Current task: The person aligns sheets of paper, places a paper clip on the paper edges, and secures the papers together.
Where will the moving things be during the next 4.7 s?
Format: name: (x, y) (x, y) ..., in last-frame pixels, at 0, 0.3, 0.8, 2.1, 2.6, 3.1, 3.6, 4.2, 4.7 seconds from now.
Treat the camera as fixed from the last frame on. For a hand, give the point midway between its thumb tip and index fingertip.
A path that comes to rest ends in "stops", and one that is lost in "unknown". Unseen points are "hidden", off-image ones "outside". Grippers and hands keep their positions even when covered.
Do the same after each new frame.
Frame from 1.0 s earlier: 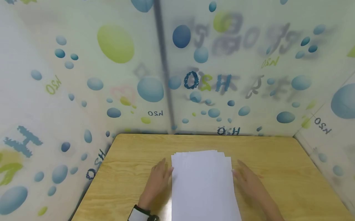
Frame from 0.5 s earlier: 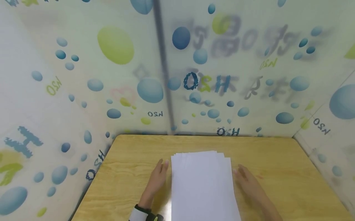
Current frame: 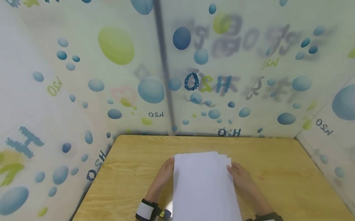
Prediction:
left hand: (170, 158) (172, 156) (173, 156) (170, 182) (170, 176) (170, 164) (173, 158) (174, 163) (175, 170)
right hand: (227, 164) (224, 163) (220, 163) (227, 184) (225, 184) (228, 171) (219, 164) (222, 167) (222, 174)

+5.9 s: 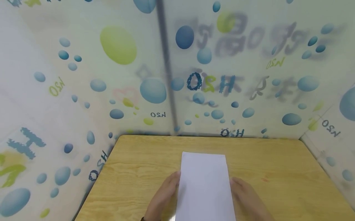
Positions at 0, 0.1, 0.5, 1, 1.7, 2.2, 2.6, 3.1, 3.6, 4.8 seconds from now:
left hand: (175, 173) (176, 172) (178, 169) (177, 168) (180, 167) (177, 168) (181, 167) (180, 165) (179, 165) (179, 168)
right hand: (229, 181) (231, 178) (227, 173) (228, 171) (227, 171) (228, 171) (228, 171) (227, 172) stops

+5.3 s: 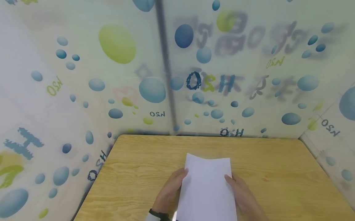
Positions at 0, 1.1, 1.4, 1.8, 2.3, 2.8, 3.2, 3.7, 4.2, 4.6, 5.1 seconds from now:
stack of white paper sheets: (207, 190) (209, 183) (210, 178) (212, 166) (213, 162) (213, 162) (213, 163) (213, 164) stops
left hand: (183, 169) (186, 167) (186, 159) (185, 159) (188, 159) (188, 159) (189, 160) (189, 162) (189, 162) (189, 161) (188, 159)
right hand: (226, 175) (235, 165) (238, 159) (235, 164) (235, 163) (233, 164) (232, 166) (230, 168) (231, 168) stops

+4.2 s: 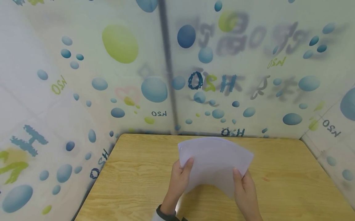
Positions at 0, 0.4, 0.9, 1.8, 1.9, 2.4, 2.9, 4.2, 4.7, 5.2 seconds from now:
left hand: (191, 161) (190, 160) (189, 158) (181, 153) (181, 151) (180, 147) (180, 145) (181, 151) stops
right hand: (232, 167) (232, 167) (234, 166) (242, 157) (242, 157) (244, 154) (245, 153) (245, 156) stops

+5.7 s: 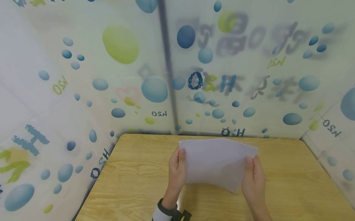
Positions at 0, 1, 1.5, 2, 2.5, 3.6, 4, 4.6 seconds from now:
stack of white paper sheets: (216, 163) (216, 169) (215, 182) stops
right hand: (243, 157) (247, 157) (242, 159) (232, 155) (232, 154) (263, 168) (263, 177) (263, 179)

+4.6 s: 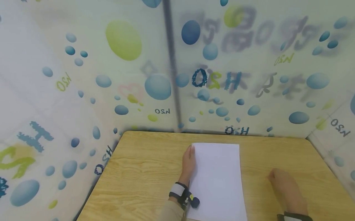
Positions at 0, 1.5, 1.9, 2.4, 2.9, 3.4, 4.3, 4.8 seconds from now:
small orange-red paper clip: (268, 177) (202, 141) (197, 142) (194, 143) stops
right hand: (267, 178) (200, 139) (195, 140) (193, 141) (192, 141) (192, 142) stops

